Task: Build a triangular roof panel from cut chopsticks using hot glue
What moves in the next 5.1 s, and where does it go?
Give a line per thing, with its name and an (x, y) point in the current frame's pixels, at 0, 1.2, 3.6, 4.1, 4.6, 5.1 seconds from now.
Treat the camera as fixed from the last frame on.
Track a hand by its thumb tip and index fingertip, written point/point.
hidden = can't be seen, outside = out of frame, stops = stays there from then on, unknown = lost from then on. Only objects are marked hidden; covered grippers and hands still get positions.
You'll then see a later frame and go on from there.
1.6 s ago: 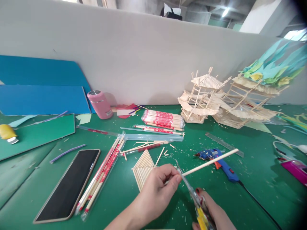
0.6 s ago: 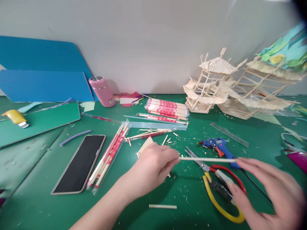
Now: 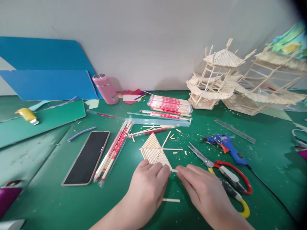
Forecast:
red and yellow handled scissors: (221, 174) (221, 174) hidden (213, 187) (226, 177) (226, 175)
long wooden chopstick: (175, 171) (172, 140) (184, 139) stops
short cut chopstick piece: hidden (164, 169) (175, 151) (189, 168) (168, 157) (160, 182)
left hand: (165, 174)/(167, 180) (166, 167)/(170, 172) (183, 157)/(183, 168) (188, 164)/(188, 172) (169, 159)/(172, 165) (160, 183)/(166, 193)
right hand: (182, 176)/(175, 173) (177, 138)/(172, 135) unknown

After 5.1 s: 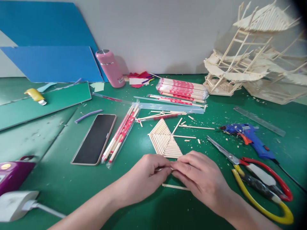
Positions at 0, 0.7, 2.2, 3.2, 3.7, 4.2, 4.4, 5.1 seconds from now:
short cut chopstick piece: (170, 169) (172, 160) (169, 159) (173, 158) stops
left hand: (170, 169)/(177, 180) (160, 158)/(164, 153) (161, 159)/(167, 157) (160, 158)/(166, 161) (159, 158)/(164, 164) (157, 158)/(162, 157) (156, 157)/(163, 158) (159, 158)/(165, 159)
right hand: (177, 173)/(170, 168) (187, 163)/(180, 160) (183, 161)/(176, 160) (189, 159)/(184, 159) (187, 156)/(184, 160) (187, 159)/(183, 161) stops

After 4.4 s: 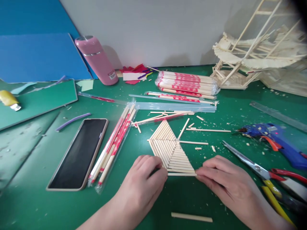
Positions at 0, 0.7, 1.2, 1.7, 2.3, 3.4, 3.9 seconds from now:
short cut chopstick piece: (181, 174) (181, 173) (181, 173) (180, 173) (181, 173) (179, 177) (187, 188)
left hand: (161, 176)/(170, 176) (165, 177)/(173, 178) (164, 174)/(170, 178) (164, 174)/(169, 177) (164, 177)/(170, 182) (164, 176)/(168, 181) (170, 186)/(174, 193)
right hand: (201, 175)/(197, 178) (200, 176)/(194, 176) (201, 176)/(195, 178) (200, 176)/(194, 177) (200, 175)/(193, 176) (198, 179)/(193, 183) (206, 186)/(204, 192)

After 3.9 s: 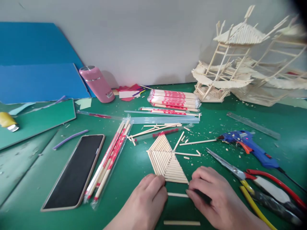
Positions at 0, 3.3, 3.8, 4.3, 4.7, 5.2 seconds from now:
short cut chopstick piece: hidden hidden hidden (197, 180) (183, 180) (179, 185)
left hand: (162, 194)/(166, 201) (151, 86)/(152, 91) unknown

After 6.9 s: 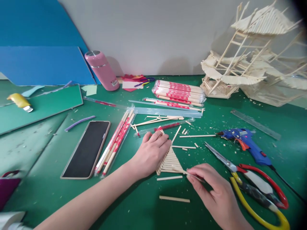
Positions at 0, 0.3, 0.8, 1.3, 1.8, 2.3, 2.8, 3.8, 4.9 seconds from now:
short cut chopstick piece: (170, 178) (170, 178) (170, 178) (170, 178) (170, 178) (170, 178) (170, 178) (170, 186) (171, 178)
short cut chopstick piece: (181, 171) (171, 176) (169, 174) (168, 171) stops
left hand: (167, 149)/(173, 144) (164, 152)/(170, 145) (163, 154)/(168, 144) (163, 155)/(168, 146) (162, 174)/(168, 147) (161, 172)/(169, 149) stops
right hand: (193, 178)/(187, 175) (185, 179)/(179, 178) (182, 178)/(176, 177) (181, 174)/(176, 175) (181, 172)/(176, 172) (182, 171)/(175, 168) (182, 172)/(178, 171) (185, 183)/(180, 185) (182, 176)/(178, 178)

